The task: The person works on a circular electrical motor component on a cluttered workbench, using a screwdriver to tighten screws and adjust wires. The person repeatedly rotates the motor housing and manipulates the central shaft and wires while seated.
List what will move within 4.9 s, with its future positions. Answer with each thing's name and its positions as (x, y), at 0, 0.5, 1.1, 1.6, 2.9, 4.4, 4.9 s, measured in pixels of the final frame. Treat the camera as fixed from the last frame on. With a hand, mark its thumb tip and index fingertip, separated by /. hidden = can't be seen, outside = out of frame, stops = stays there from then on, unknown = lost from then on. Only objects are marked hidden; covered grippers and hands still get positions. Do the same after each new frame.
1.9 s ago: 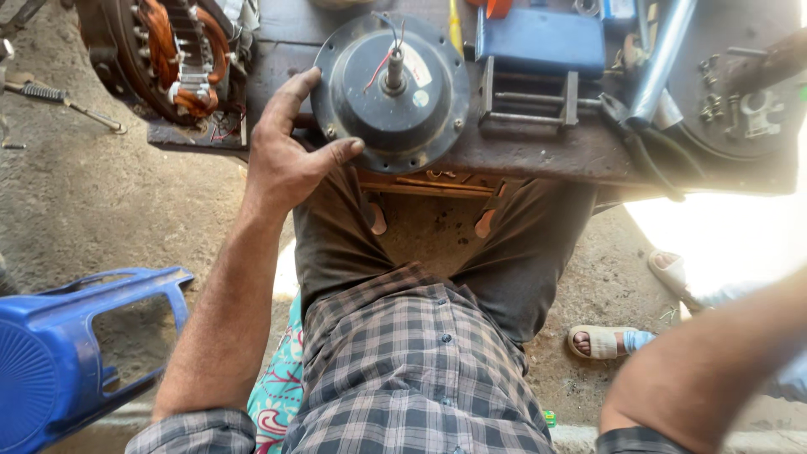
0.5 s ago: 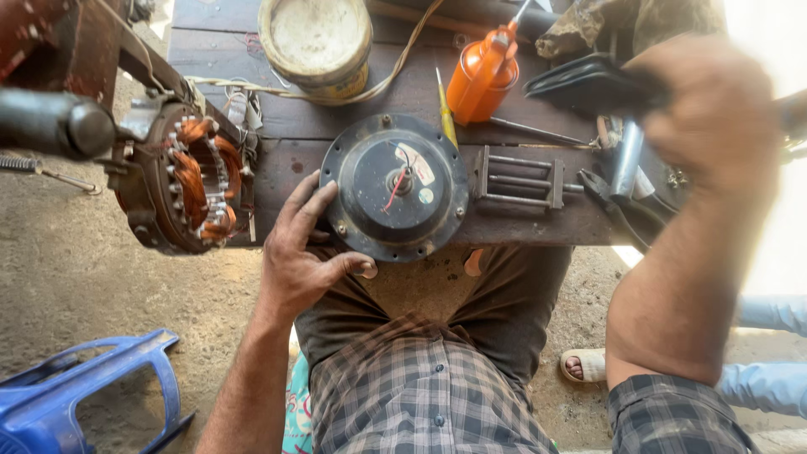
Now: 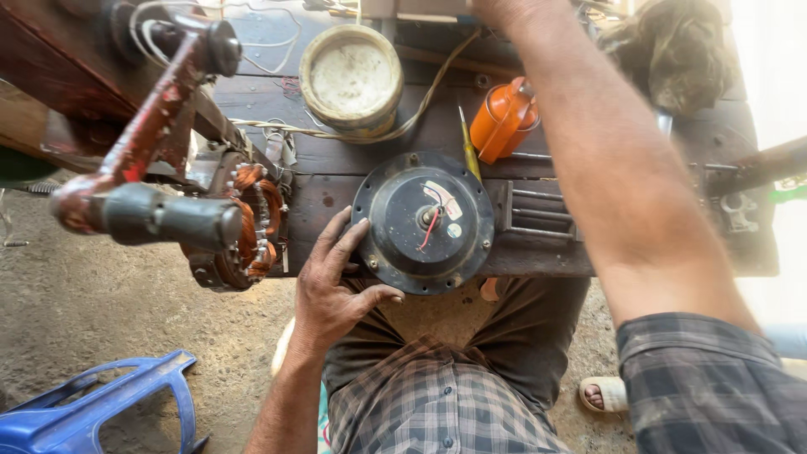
blue phone flip case: (526, 80) (444, 37) stops
orange oil can: (504, 120) (504, 120) (552, 86) (562, 93) (579, 107) stops
metal bearing puller frame: (538, 212) (538, 212) (538, 212) (538, 212) (538, 212) (549, 169) (546, 172)
left hand: (403, 300)/(365, 220) (399, 299)/(364, 221) (403, 305)/(367, 229) (401, 310)/(364, 231) (408, 306)/(366, 227) (426, 297)/(375, 225) (386, 308)/(339, 245)

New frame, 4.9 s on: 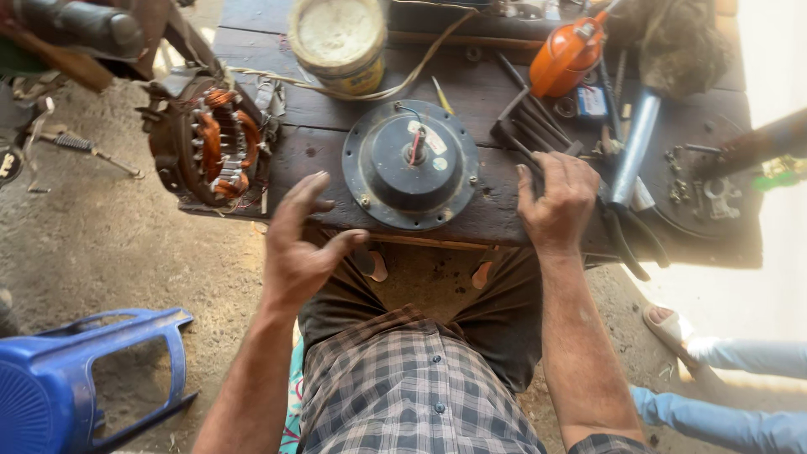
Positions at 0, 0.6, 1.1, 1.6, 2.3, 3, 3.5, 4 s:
long green-handled screwdriver: hidden hidden (58, 384) (514, 185) (603, 125) (608, 88) (625, 128) hidden
left hand: (362, 243)/(323, 181) outside outside/(27, 354) (490, 285)/(484, 292) (396, 163)/(360, 117) (423, 173)/(398, 106) (427, 173)/(406, 112) (429, 175)/(403, 116)
right hand: (518, 164)/(534, 154) (511, 169)/(532, 158) (519, 168)/(535, 161) (628, 208)/(595, 112) (748, 58)/outside outside outside/(745, 33) unknown

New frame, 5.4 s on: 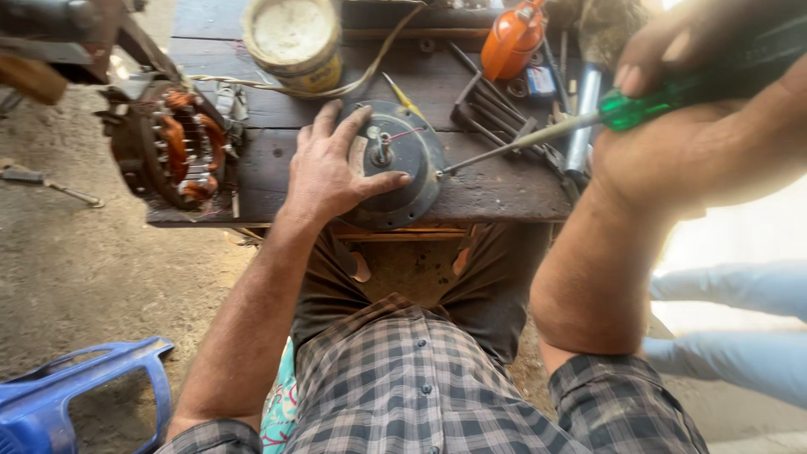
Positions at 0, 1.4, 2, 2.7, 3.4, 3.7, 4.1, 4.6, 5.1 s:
round dark motor housing with shaft and wires: (382, 164) (386, 151) (407, 150) (423, 158) (414, 156) (416, 148) (419, 142) (413, 178) (417, 180)
long green-handled screwdriver: (593, 119) (586, 105) (612, 62) (578, 81) (627, 137) (640, 161) (660, 173) (727, 197) (637, 216)
left hand: (407, 188)/(366, 113) (407, 175)/(372, 123) (409, 180)/(379, 125) (438, 187)/(416, 132) (433, 188)/(418, 136) (435, 187)/(418, 136) (435, 184)/(421, 132) (418, 212)/(365, 161) (423, 217)/(381, 123)
right hand: outside/(690, 60) (668, 30)/(643, 27) outside outside (726, 96)/(677, 89) (721, 93)/(673, 91) (730, 122)/(680, 121) outside/(788, 193) outside/(743, 216)

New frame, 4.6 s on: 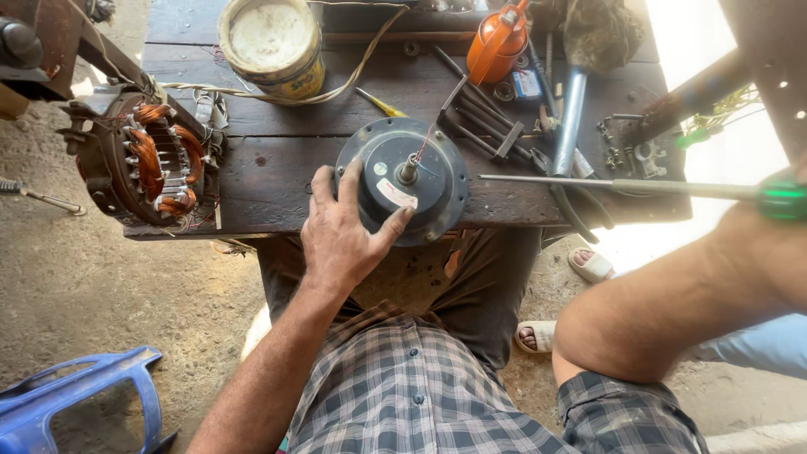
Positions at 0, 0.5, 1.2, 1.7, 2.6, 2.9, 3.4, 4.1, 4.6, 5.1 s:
long green-handled screwdriver: (719, 190) (630, 216) (613, 163) (571, 146) (576, 76) (570, 109) (624, 161) (628, 246) (607, 221) (602, 168)
left hand: (410, 213)/(356, 162) (415, 217)/(370, 123) (438, 195)/(402, 129) (443, 190)/(404, 132) (435, 184)/(397, 130) (433, 186)/(397, 131) (431, 183)/(402, 125) (408, 217)/(346, 187) (430, 190)/(386, 131) (434, 198)/(399, 139)
right hand: outside/(779, 184) outside/(733, 212) outside/(715, 148) (650, 185)/(687, 219) (648, 47)/(650, 100) (709, 155)/(725, 186) (710, 157)/(677, 168) outside/(728, 262) outside/(704, 239) (793, 248)/(681, 194)

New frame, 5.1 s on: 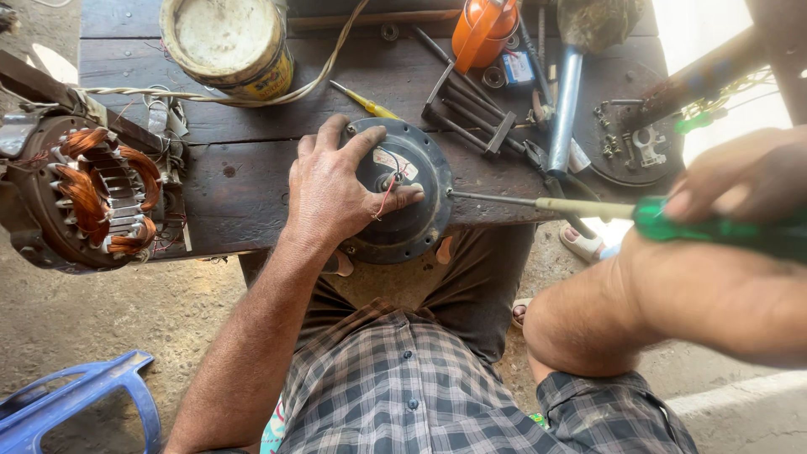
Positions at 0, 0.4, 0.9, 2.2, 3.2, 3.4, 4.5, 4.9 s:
round dark motor housing with shaft and wires: (383, 190) (385, 189) (392, 174) (382, 185) (380, 186) (377, 185) (502, 343) (490, 326)
long green-handled screwdriver: (624, 211) (585, 164) (577, 111) (706, 152) (463, 134) (469, 132) stops
left hand: (421, 203)/(380, 138) (421, 197)/(382, 136) (420, 186)/(388, 127) (404, 185)/(363, 129) (401, 177)/(380, 154) (411, 169)/(394, 142) (445, 434)/(471, 342) (578, 434)/(543, 359)
right hand: outside/(705, 215) (781, 183)/(671, 156) (672, 120)/(617, 124) outside (472, 174)/(494, 162) (475, 187)/(491, 181) (470, 240)/(433, 233) (472, 246)/(431, 239)

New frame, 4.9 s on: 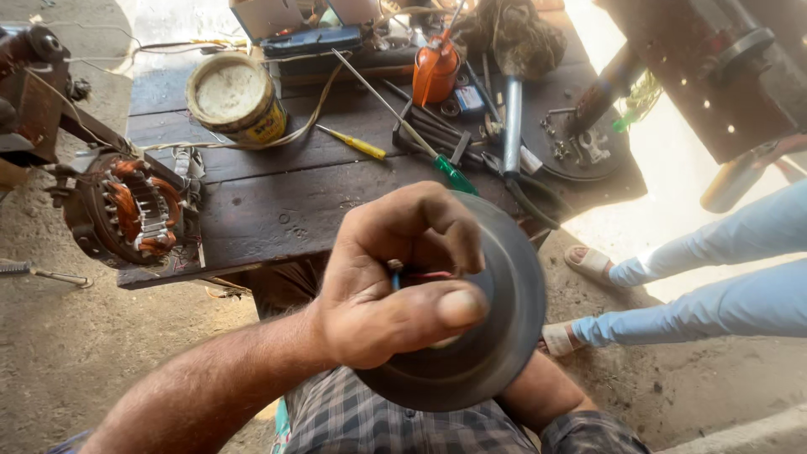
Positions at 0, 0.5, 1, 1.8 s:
round dark motor housing with shaft and wires: (448, 303) (370, 291) (385, 295) (329, 225)
left hand: (436, 294)/(437, 272) (341, 272)/(350, 258) (382, 286)/(386, 271) (360, 185)/(355, 191)
right hand: (445, 252)/(413, 254) (455, 251)/(418, 254) (460, 251)/(407, 258) (434, 314)/(432, 303)

